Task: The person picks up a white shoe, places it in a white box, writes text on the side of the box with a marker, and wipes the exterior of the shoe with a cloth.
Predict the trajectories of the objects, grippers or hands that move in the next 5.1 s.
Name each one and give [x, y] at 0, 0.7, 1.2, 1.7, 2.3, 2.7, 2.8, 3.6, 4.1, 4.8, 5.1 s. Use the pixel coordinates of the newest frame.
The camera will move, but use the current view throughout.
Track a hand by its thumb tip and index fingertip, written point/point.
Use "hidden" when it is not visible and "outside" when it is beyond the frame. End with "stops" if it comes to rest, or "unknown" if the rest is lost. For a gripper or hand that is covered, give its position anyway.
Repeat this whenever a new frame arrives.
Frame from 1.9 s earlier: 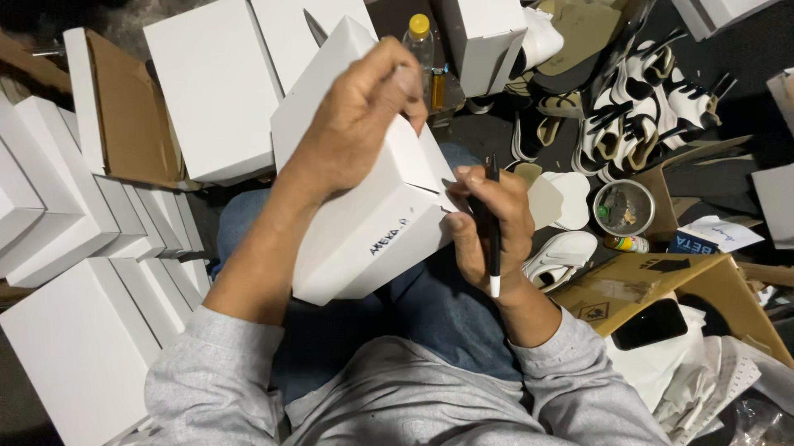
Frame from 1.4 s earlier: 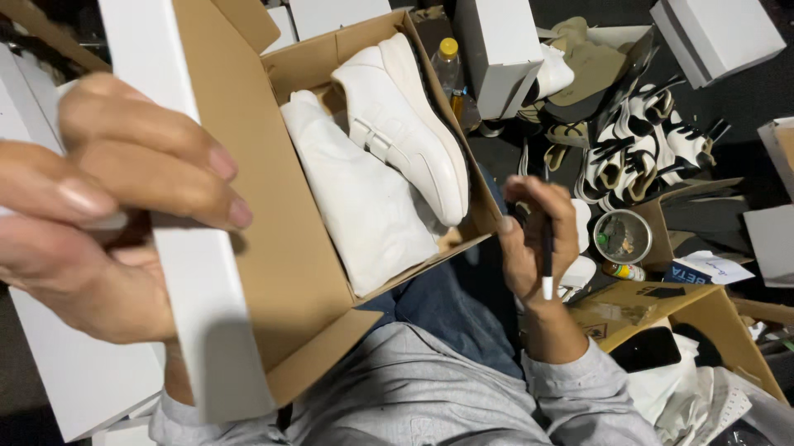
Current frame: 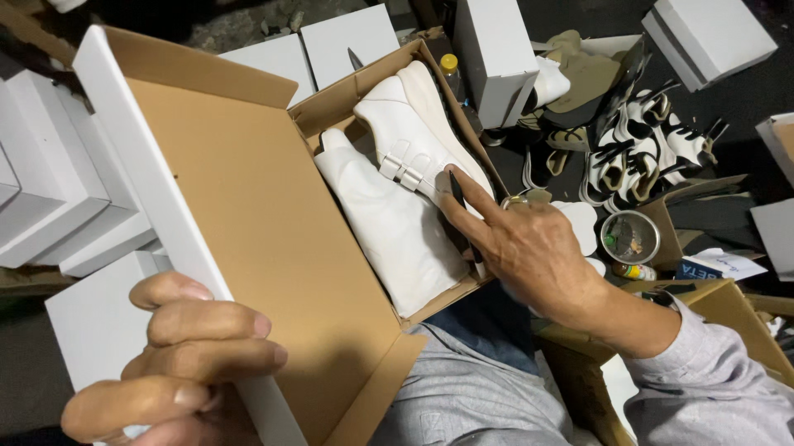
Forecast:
white shoe box with handwriting: [347, 217] [367, 209] [356, 218] [352, 220] [352, 223] [382, 207] [398, 184] [421, 188] [406, 189] stops
white shoe with black striped sole: [422, 139] [464, 151] [426, 178] [414, 180] [409, 178] [431, 173] [451, 162] hidden hidden hidden hidden
black marker: [464, 213] hidden hidden hidden hidden hidden [452, 310] [536, 245] [529, 251] [522, 250] [522, 250]
left hand: [141, 429]/[176, 411] [296, 381]/[324, 396] [280, 379]/[303, 385] [290, 399]/[313, 403] [304, 388]/[308, 414] [340, 362]/[320, 383] [347, 346]/[346, 342] [509, 103]/[491, 123] [499, 106]/[481, 125] stops
right hand: [509, 231]/[447, 201] [409, 284]/[411, 276] [388, 326]/[396, 336] [390, 348]/[384, 341] [380, 340]/[380, 340] [402, 316]/[405, 318] [439, 318]/[435, 287] [524, 231]/[520, 200] [504, 235]/[506, 225] [495, 231]/[496, 225] [496, 233]/[496, 225]

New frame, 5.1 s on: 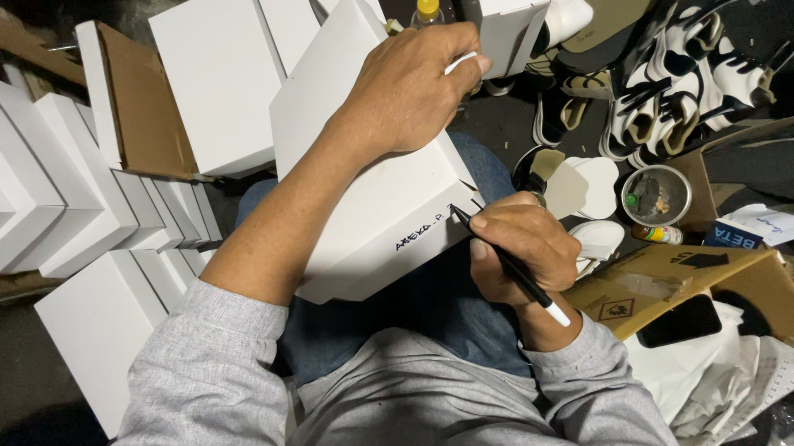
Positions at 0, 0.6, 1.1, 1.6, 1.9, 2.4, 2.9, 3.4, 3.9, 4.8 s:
white shoe box with handwriting: [372, 180] [375, 177] [375, 180] [373, 181] [359, 150] [325, 161] [336, 179] [149, 369] outside outside
black marker: [510, 265] [520, 266] [517, 268] [535, 263] [546, 225] [518, 210] [518, 219] [285, 373] [206, 436] [366, 313]
white marker cap: [460, 62] [460, 62] [461, 62] [460, 63] [493, 91] [399, 118] hidden hidden hidden [294, 338]
left hand: [483, 68]/[463, 93] [484, 64]/[460, 93] [483, 67]/[464, 92] [482, 69]/[461, 91] [511, 94]/[492, 113] [422, 114]/[427, 98] [309, 261]/[331, 271] [203, 401]/[206, 377] outside [317, 337]/[304, 326]
right hand: [478, 242]/[479, 232] [489, 241]/[487, 234] [489, 241]/[487, 231] [512, 245]/[509, 232] [520, 224]/[527, 165] [477, 235]/[513, 158] [487, 240]/[503, 171] [272, 413]/[247, 324] outside/[172, 435] [332, 328]/[322, 316]

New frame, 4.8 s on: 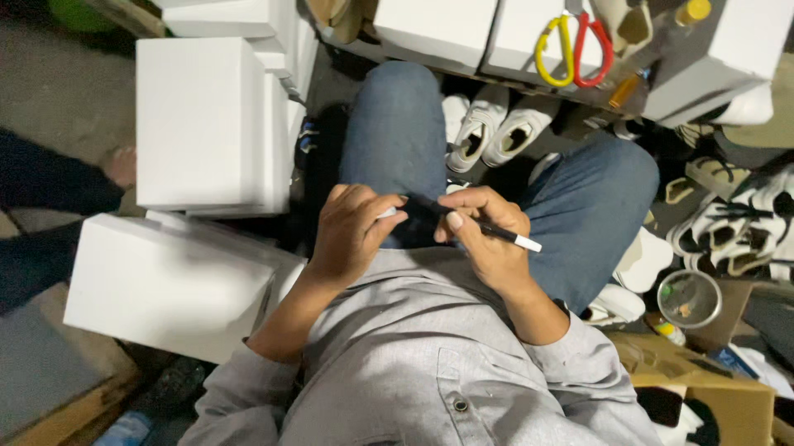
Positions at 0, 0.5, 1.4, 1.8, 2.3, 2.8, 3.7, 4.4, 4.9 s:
black marker: [481, 224] [529, 235] [688, 233] hidden hidden hidden hidden hidden hidden
plain white shoe box: [720, 59] [720, 59] [720, 59] [720, 59] [720, 59] outside outside [440, 11] [440, 11]
white velcro-strap shoe: [454, 120] [454, 120] [454, 120] [454, 120] [454, 120] [454, 120] [454, 120] [437, 129] [438, 138]
left hand: [407, 223]/[403, 207] [482, 237]/[477, 228] [454, 150]/[447, 113] [428, 152]/[424, 112] [437, 148]/[435, 115] [435, 157]/[429, 135] [438, 157]/[434, 139] [424, 165]/[425, 139] [419, 160]/[417, 137]
right hand: [444, 220]/[437, 206] [490, 235]/[486, 223] [675, 221]/[662, 226] [591, 266]/[609, 263] [692, 92]/[791, 91] [729, 28]/outside [395, 16]/[374, 1] [426, 185]/[422, 177] [450, 115]/[450, 129]

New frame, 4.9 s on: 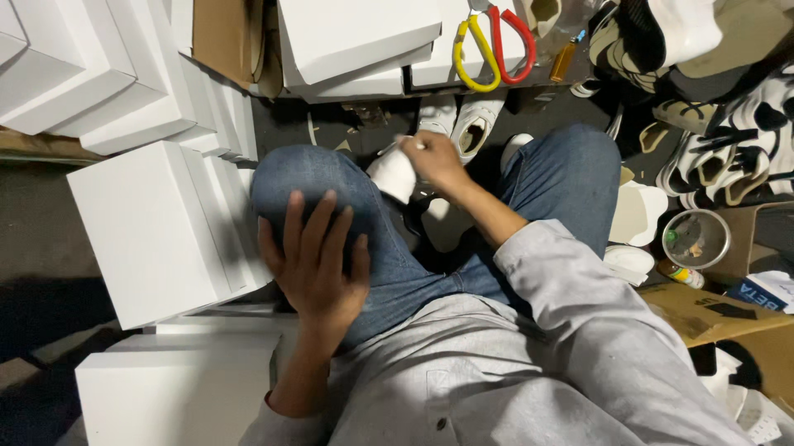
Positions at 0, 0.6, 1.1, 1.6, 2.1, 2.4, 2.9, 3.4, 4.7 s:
white velcro-strap shoe: [395, 171] [490, 206] [487, 215] [421, 214] [471, 224] [458, 226] [471, 223] [474, 219] [368, 63]
left hand: [362, 239]/[353, 217] [415, 216]/[459, 222] [439, 241]/[485, 239] [396, 223]/[437, 242] [426, 239]/[477, 249] [415, 237]/[435, 220] [428, 235]/[447, 221] [429, 235]/[447, 216] [342, 119]/[395, 109]
right hand: [398, 148]/[403, 159] [498, 336]/[497, 304] [573, 261]/[578, 250] [506, 284]/[506, 280] [568, 263]/[560, 259] [633, 206]/[657, 192] [566, 230]/[610, 222] [564, 249]/[572, 236] [534, 359]/[543, 344]

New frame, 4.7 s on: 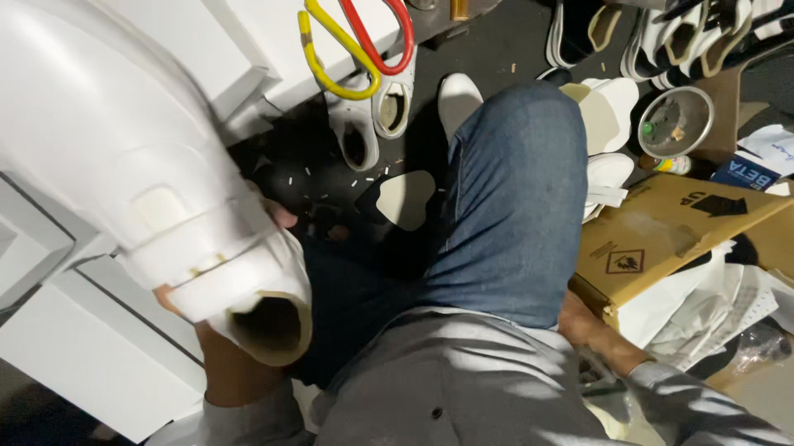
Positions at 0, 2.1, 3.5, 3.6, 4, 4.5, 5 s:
white velcro-strap shoe: [161, 198] hidden [290, 313] [304, 314] [322, 351] [311, 320] [309, 314]
right hand: [524, 314]/[532, 288] [565, 359]/[564, 353] [418, 4]/outside outside outside outside outside

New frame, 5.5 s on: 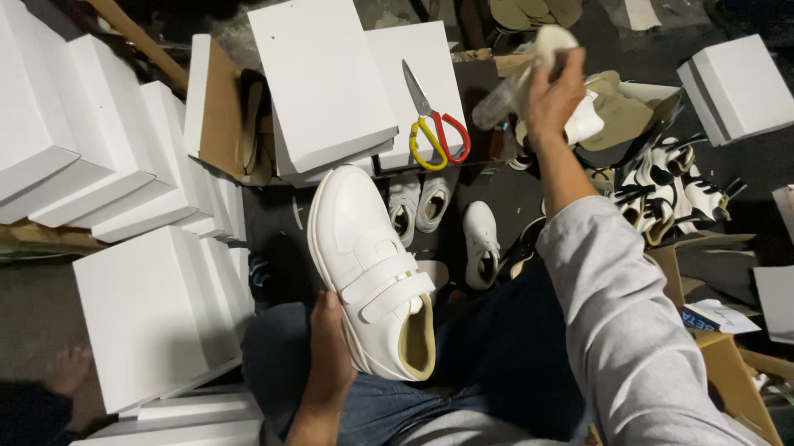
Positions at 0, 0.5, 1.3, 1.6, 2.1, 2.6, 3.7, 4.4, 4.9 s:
white velcro-strap shoe: [370, 273] [361, 270] [378, 267] [382, 268] [387, 251] [396, 275] [414, 284] [413, 293] [413, 296]
cream wiping cloth: [553, 47] [635, 85] [545, 40] [544, 44] [500, 66] [507, 80] [398, 201] [405, 193] [417, 193]
clear bottle with yellow cap: [502, 99] [606, 53] [506, 94] [506, 99] [483, 117] [487, 118] [482, 134] stops
left hand: [335, 303]/[354, 297] [342, 308]/[350, 297] [343, 290]/[361, 267] [346, 292]/[365, 272] [359, 289]/[353, 255] [357, 294]/[378, 268] [378, 311]/[393, 285] [383, 305]/[390, 272] [373, 317]/[388, 279]
right hand: [548, 61]/[561, 59] [643, 77]/[635, 76] [542, 59]/[550, 48] [538, 62]/[544, 59] [503, 92]/[503, 80] [517, 88]/[512, 80] [420, 222]/[417, 201] [434, 196]/[432, 205] [440, 208]/[435, 203]

